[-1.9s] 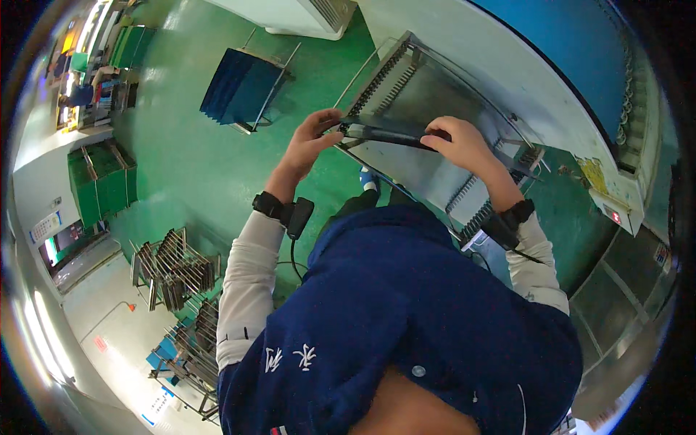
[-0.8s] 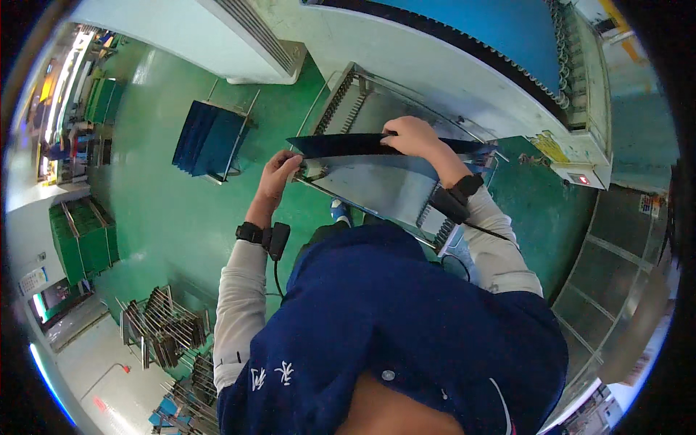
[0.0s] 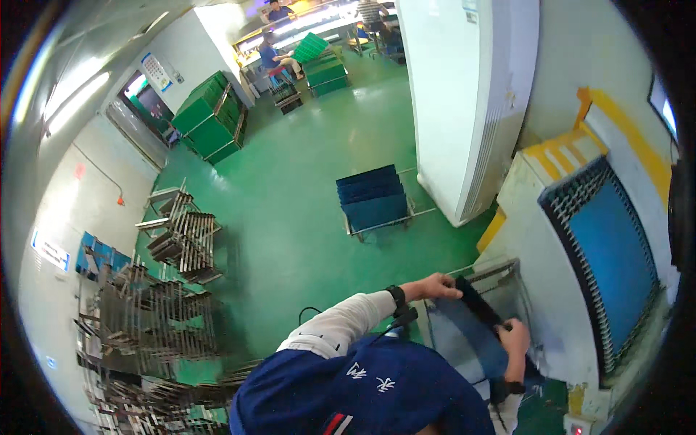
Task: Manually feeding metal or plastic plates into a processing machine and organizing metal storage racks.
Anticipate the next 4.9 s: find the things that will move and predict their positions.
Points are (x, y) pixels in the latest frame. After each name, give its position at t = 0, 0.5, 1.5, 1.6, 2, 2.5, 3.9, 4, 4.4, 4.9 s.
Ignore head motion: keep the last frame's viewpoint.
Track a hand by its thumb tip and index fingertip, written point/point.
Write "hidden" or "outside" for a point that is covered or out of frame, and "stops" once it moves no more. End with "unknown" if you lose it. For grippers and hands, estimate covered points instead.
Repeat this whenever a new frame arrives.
left hand: (459, 295)/(449, 296) (463, 301)/(459, 301) (464, 300)/(459, 301) (463, 299)/(457, 301) (466, 295)/(460, 294) (466, 291)/(460, 276) stops

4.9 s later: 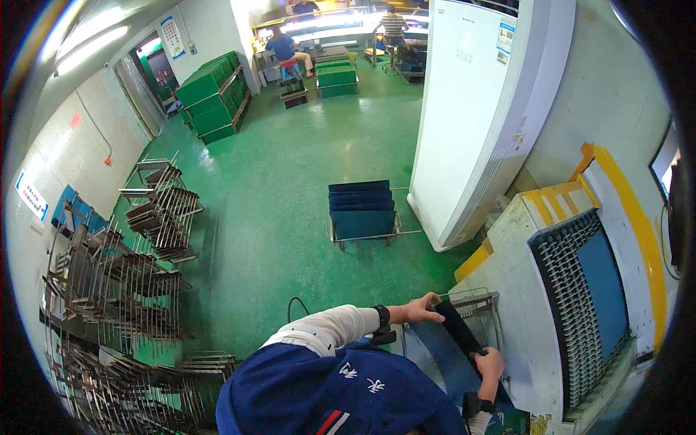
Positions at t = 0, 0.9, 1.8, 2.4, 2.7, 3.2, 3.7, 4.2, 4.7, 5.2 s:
blue rectangular plate: (462, 334) (478, 341) (598, 324) (580, 328) (586, 324) (588, 320) (587, 321) (591, 305) stops
blue rectangular plate: hidden hidden (472, 368) (471, 369) (469, 366) (470, 365) (465, 363) (466, 360) (469, 353) (461, 353)
left hand: (441, 319)/(438, 302) (437, 318)/(435, 300) (437, 313)/(438, 304) (433, 313)/(436, 306) (433, 312)/(435, 305) (435, 312)/(437, 305) (432, 309)/(433, 304) (435, 307)/(436, 304) (436, 307)/(437, 302) (432, 319)/(436, 309)
right hand: (474, 356)/(484, 351) (472, 357)/(479, 355) (570, 390)/(581, 386) (546, 366)/(544, 365) (549, 360)/(546, 360) (551, 358)/(546, 358) (556, 353)/(549, 350) (482, 372)/(482, 375) stops

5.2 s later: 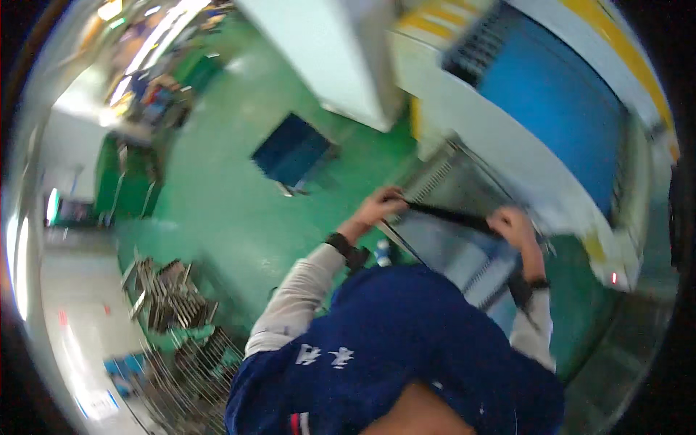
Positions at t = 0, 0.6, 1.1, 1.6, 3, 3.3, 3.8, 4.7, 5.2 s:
blue rectangular plate: (457, 217) (453, 209) stops
left hand: (403, 206)/(402, 192) (410, 202)/(401, 176) (411, 202)/(404, 177) stops
right hand: (490, 221)/(498, 224) (489, 215)/(493, 213) (484, 210)/(485, 208) (479, 209)/(487, 203) (483, 216)/(488, 210) stops

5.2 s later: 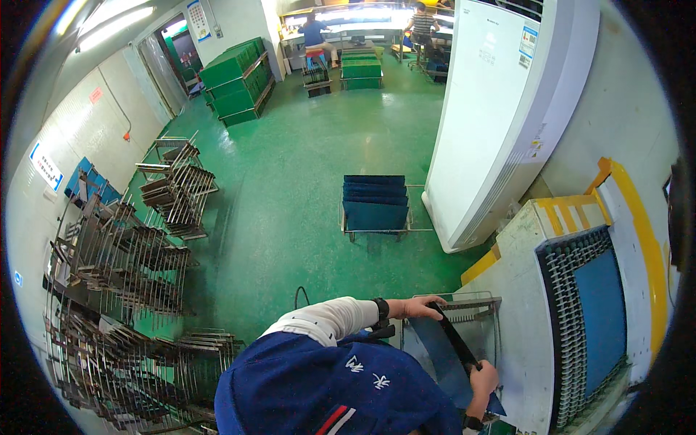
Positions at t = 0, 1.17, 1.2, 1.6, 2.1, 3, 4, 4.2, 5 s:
blue rectangular plate: (460, 346) (460, 343) (460, 343) (459, 343) (459, 341) (521, 347) (563, 347) (565, 348) (577, 341)
left hand: (439, 319)/(446, 304) (440, 318)/(446, 305) (440, 318)/(447, 305) (441, 318)/(445, 301) (440, 318)/(444, 299) (434, 318)/(435, 297) (435, 320)/(435, 313) (433, 318)/(434, 314) (424, 313)/(427, 309)
right hand: (474, 369)/(479, 366) (474, 369)/(479, 366) (474, 368)/(480, 366) (474, 368)/(480, 365) (476, 366)/(483, 363) (545, 395)/(555, 392) (542, 391)/(537, 387) (521, 387)/(529, 384) (534, 357)/(526, 358)

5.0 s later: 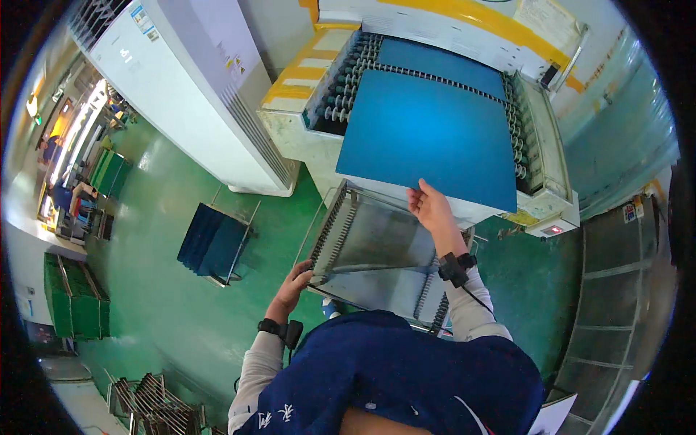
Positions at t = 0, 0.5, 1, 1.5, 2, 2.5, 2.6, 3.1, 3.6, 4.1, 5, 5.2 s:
blue rectangular plate: (432, 133) (442, 131) (427, 126) (392, 140) (396, 136) (268, 227) stops
blue rectangular plate: (386, 268) (386, 268) (386, 268) (386, 268) (386, 268) (366, 272) (365, 269) stops
left hand: (309, 273)/(311, 262) (309, 272)/(311, 262) (311, 272)/(313, 261) (316, 268)/(315, 259) (318, 268)/(317, 257) (319, 265)/(322, 264) stops
right hand: (422, 180)/(419, 187) (422, 169)/(415, 179) (423, 164)/(419, 171) (429, 156)/(423, 163) (430, 150)/(422, 158) (385, 273)/(380, 261) (387, 272)/(384, 258) (386, 263)/(387, 250) stops

